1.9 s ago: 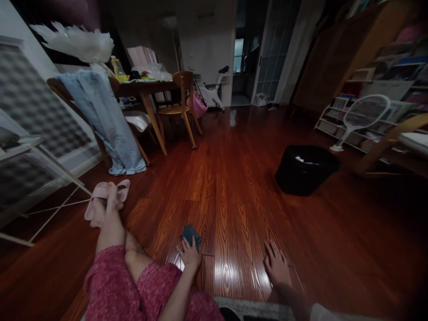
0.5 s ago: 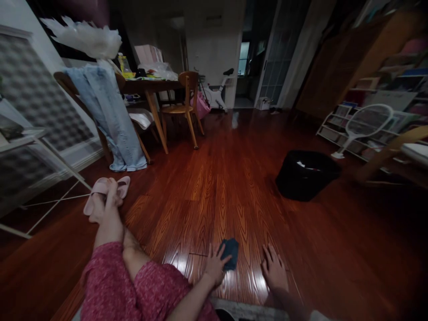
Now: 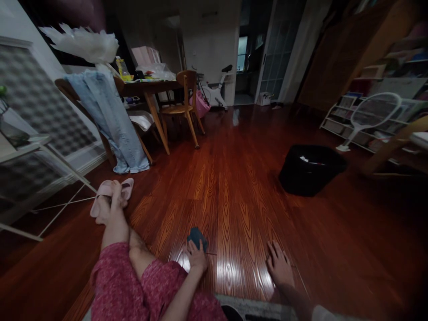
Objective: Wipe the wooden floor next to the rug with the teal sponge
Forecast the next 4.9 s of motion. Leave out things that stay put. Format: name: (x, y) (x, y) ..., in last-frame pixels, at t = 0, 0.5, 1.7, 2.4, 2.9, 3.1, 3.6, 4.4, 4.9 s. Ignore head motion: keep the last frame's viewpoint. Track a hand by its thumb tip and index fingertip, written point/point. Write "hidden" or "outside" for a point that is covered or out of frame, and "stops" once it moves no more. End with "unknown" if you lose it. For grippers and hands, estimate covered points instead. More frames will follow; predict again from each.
teal sponge: (197, 240) (217, 241) (198, 242) (193, 236) (246, 274) (219, 244) (234, 261) (206, 239) (226, 248)
left hand: (206, 257)/(199, 242) (221, 258)/(220, 243) (208, 261)/(201, 243) (201, 252)/(196, 236) (245, 296)/(248, 276) (221, 263)/(221, 246) (234, 287)/(236, 262) (211, 258)/(208, 240) (224, 267)/(227, 250)

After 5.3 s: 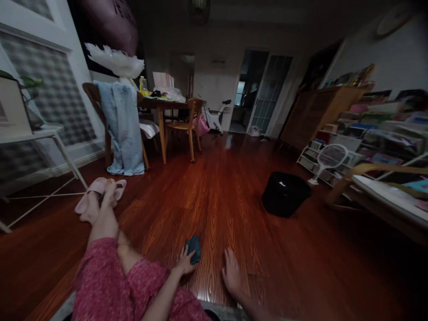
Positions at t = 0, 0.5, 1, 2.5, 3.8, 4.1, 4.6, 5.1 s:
teal sponge: (193, 250) (197, 252) (242, 265) (188, 266) (239, 263) (255, 274) (188, 260) (249, 270)
left hand: (197, 268)/(194, 251) (181, 266)/(183, 247) (179, 266)/(179, 251) (179, 268)/(179, 255) stops
right hand: (226, 270)/(224, 250) (200, 268)/(192, 255) (235, 271)/(239, 259) (188, 282)/(181, 272) (236, 275)/(232, 263) (243, 275)/(248, 264) (188, 277)/(182, 264) (241, 276)/(242, 266)

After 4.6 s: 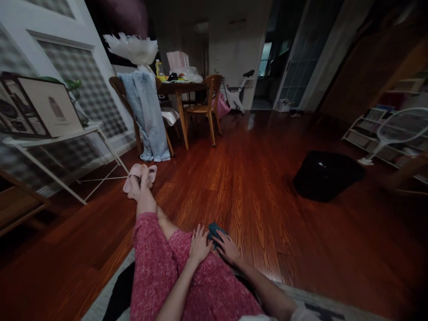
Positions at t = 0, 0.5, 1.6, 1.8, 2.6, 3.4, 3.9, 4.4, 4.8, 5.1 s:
teal sponge: (217, 235) (278, 249) (286, 248) (274, 245) (265, 242) (214, 237) (287, 253) (222, 226) (274, 237) (267, 252)
right hand: (218, 248)/(212, 237) (270, 253)/(271, 245) (279, 252)/(280, 242) (264, 248)/(268, 239) (263, 253)/(259, 242) (215, 252)/(209, 240) (276, 255)/(280, 246) (219, 238)/(215, 227) (267, 242)/(268, 232) (260, 258)/(262, 246)

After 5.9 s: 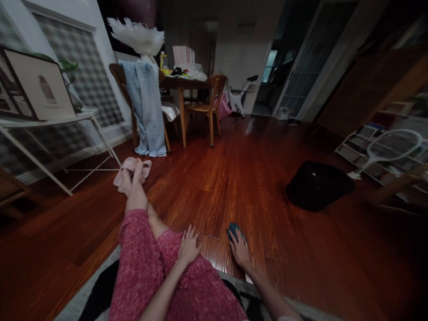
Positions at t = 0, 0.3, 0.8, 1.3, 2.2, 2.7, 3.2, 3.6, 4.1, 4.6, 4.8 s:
teal sponge: (235, 235) (239, 257) (232, 224) (239, 251) (234, 249) (231, 239) (229, 236) (229, 243) (231, 231) (232, 255) (230, 245)
right hand: (232, 242)/(229, 232) (234, 267)/(232, 254) (226, 229)/(227, 220) (235, 261)/(233, 248) (230, 259)/(228, 246) (225, 251)/(225, 236) (224, 248)/(223, 235) (224, 257)/(223, 241) (227, 241)/(227, 229) (228, 268)/(225, 253) (226, 255)/(224, 243)

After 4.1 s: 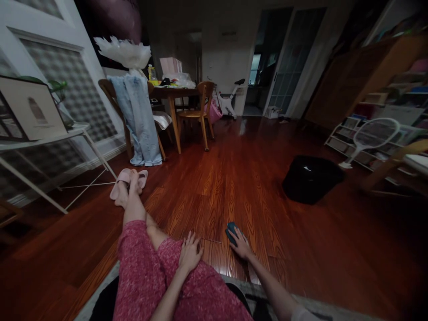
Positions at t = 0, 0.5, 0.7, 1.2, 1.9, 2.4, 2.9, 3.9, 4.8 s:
teal sponge: (232, 233) (235, 258) (232, 247) (230, 251) (223, 242) (224, 240) (233, 259) (233, 252) (228, 250)
right hand: (229, 244)/(228, 232) (232, 272)/(228, 257) (229, 259)/(226, 246) (224, 264)/(222, 249) (218, 253)/(218, 242) (221, 251)/(219, 240) (231, 272)/(227, 258) (230, 262)/(227, 251) (227, 261)/(223, 251)

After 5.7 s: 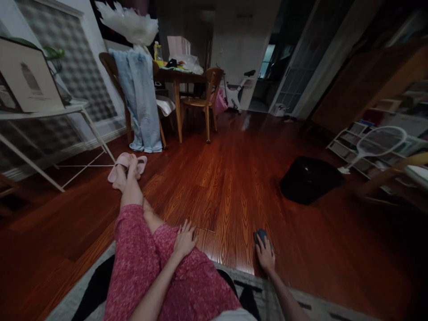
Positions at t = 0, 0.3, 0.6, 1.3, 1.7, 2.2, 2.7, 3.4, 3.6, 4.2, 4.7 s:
teal sponge: (261, 239) (225, 225) (223, 245) (213, 226) (233, 242) (265, 247) (197, 225) (173, 202) (165, 202) (222, 192) (212, 222)
left hand: (197, 236)/(196, 227) (197, 236)/(196, 226) (196, 235)/(196, 228) (196, 236)/(196, 227) (197, 236)/(196, 227) (196, 236)/(196, 228) (192, 233)/(192, 223) (184, 232)/(180, 216) stops
right hand: (256, 245)/(256, 235) (221, 234)/(219, 224) (223, 257)/(218, 248) (213, 234)/(210, 225) (234, 254)/(228, 244) (257, 246)/(260, 237) (198, 236)/(191, 229) (173, 209)/(169, 203) (165, 210)/(160, 205) (217, 194)/(219, 189) (209, 230)/(208, 220)

